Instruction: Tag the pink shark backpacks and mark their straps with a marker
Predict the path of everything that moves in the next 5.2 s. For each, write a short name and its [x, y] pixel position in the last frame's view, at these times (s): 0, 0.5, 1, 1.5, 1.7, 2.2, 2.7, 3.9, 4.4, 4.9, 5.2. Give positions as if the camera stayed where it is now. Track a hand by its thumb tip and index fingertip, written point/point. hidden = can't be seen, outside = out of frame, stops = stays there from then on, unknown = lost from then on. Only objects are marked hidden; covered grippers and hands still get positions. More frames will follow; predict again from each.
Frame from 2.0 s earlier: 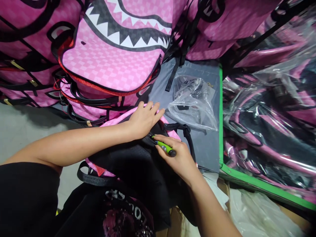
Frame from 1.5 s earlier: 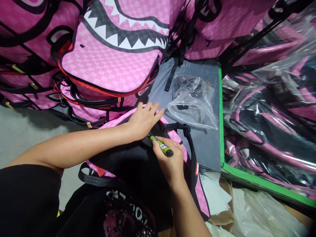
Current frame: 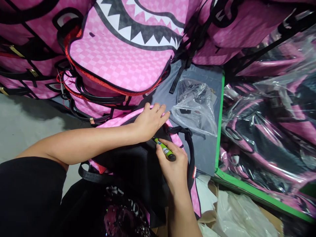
green marker pen: [165, 150] [165, 149] [164, 148] [165, 150] [164, 149] [160, 156] [154, 159] [143, 144] [144, 142] stops
pink shark backpack with black back: [142, 163] [143, 162] [145, 164] [145, 165] [145, 164] [147, 170] [149, 176] [139, 161] [139, 160] stops
left hand: [157, 123]/[169, 112] [157, 124]/[169, 112] [157, 125]/[169, 112] [157, 125]/[169, 113] [157, 126]/[169, 113] [140, 136]/[166, 110] [132, 132]/[159, 110] [131, 123]/[149, 102] stops
right hand: [158, 144]/[156, 139] [159, 144]/[157, 140] [159, 145]/[157, 140] [160, 146]/[157, 141] [159, 146]/[157, 141] [155, 153]/[153, 146] [150, 157]/[147, 150] [135, 139]/[135, 133] [136, 140]/[135, 133] [139, 139]/[137, 133] [140, 141]/[136, 134]

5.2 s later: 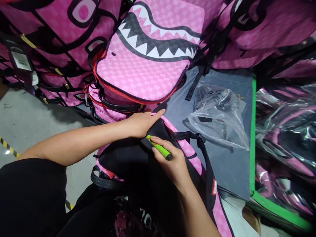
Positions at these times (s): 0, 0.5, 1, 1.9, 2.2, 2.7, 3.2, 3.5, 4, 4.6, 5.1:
green marker pen: [159, 148] [160, 149] [159, 149] [158, 149] [164, 153] [160, 147] [271, 165] [247, 148] [230, 136] [216, 161] [167, 146]
pink shark backpack with black back: [152, 168] [152, 169] [153, 169] [153, 169] [153, 169] [153, 169] [157, 171] [162, 167] [165, 166] [155, 178] [149, 173]
small black tag: hidden hidden hidden hidden hidden hidden hidden hidden [209, 121] [186, 143] hidden
left hand: [147, 130]/[164, 110] [146, 129]/[164, 110] [146, 129]/[165, 110] [146, 129]/[165, 110] [145, 128]/[165, 110] [145, 127]/[165, 110] [146, 127]/[165, 110] [147, 127]/[166, 109] [149, 127]/[168, 109] [153, 136]/[168, 110] [143, 142]/[144, 114]
right hand: [155, 149]/[151, 141] [155, 148]/[151, 141] [154, 149]/[150, 140] [155, 149]/[150, 141] [162, 153]/[158, 146] [156, 147]/[153, 139] [233, 143]/[229, 133] [210, 121]/[212, 117] [217, 126]/[213, 125] [207, 149]/[196, 145] [168, 148]/[159, 145]

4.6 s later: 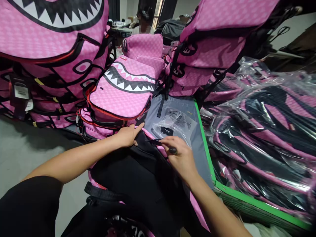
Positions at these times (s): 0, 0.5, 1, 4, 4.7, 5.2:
green marker pen: [171, 149] [147, 150] [143, 151] hidden [196, 207] [179, 208]
pink shark backpack with black back: [141, 179] [135, 175] [135, 174] hidden hidden hidden
pink shark backpack with black back: [123, 91] [123, 91] [123, 91] [120, 95] [144, 100] [146, 171]
left hand: [135, 144]/[143, 123] [128, 149]/[126, 127] [125, 150]/[125, 130] [137, 120]/[142, 108] [61, 89]/[76, 87] [114, 190]/[121, 185]
right hand: [165, 143]/[160, 142] [147, 151]/[141, 151] [144, 148]/[136, 144] unknown

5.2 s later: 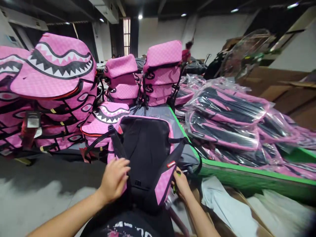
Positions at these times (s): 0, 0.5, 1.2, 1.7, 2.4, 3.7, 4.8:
green marker pen: [176, 184] [184, 177] [195, 176] [183, 168] [182, 156] [181, 153] [182, 152]
pink shark backpack with black back: [143, 158] [144, 163] [144, 155] [144, 153] [145, 150] [145, 150] [149, 159]
left hand: [123, 177]/[127, 169] [172, 162]/[167, 154] [169, 158]/[165, 151] [166, 152]/[163, 147] [168, 153]/[165, 150] [166, 153]/[163, 151] [166, 153]/[163, 153]
right hand: [170, 169]/[169, 166] [177, 169]/[175, 166] [187, 169]/[187, 171] [174, 163]/[177, 161] [175, 149]/[174, 153] [174, 147]/[171, 153] [174, 147]/[171, 156]

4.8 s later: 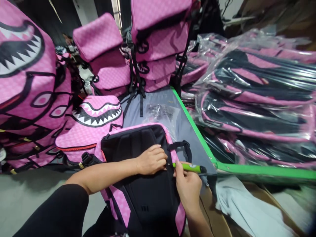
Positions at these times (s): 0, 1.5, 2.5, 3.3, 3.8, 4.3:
green marker pen: [189, 168] [144, 190] [144, 184] [138, 174] [138, 170] [138, 171]
pink shark backpack with black back: [141, 176] [124, 211] [134, 195] [128, 189] stops
left hand: [164, 168]/[162, 165] [120, 160]/[124, 146] [131, 162]/[142, 144] [127, 157]/[135, 140] [127, 156]/[132, 139] [126, 156]/[131, 139]
right hand: [176, 161]/[173, 172] [132, 180]/[134, 167] [135, 182]/[137, 173] [129, 174]/[130, 171] [132, 172]/[129, 168] [132, 171]/[129, 168]

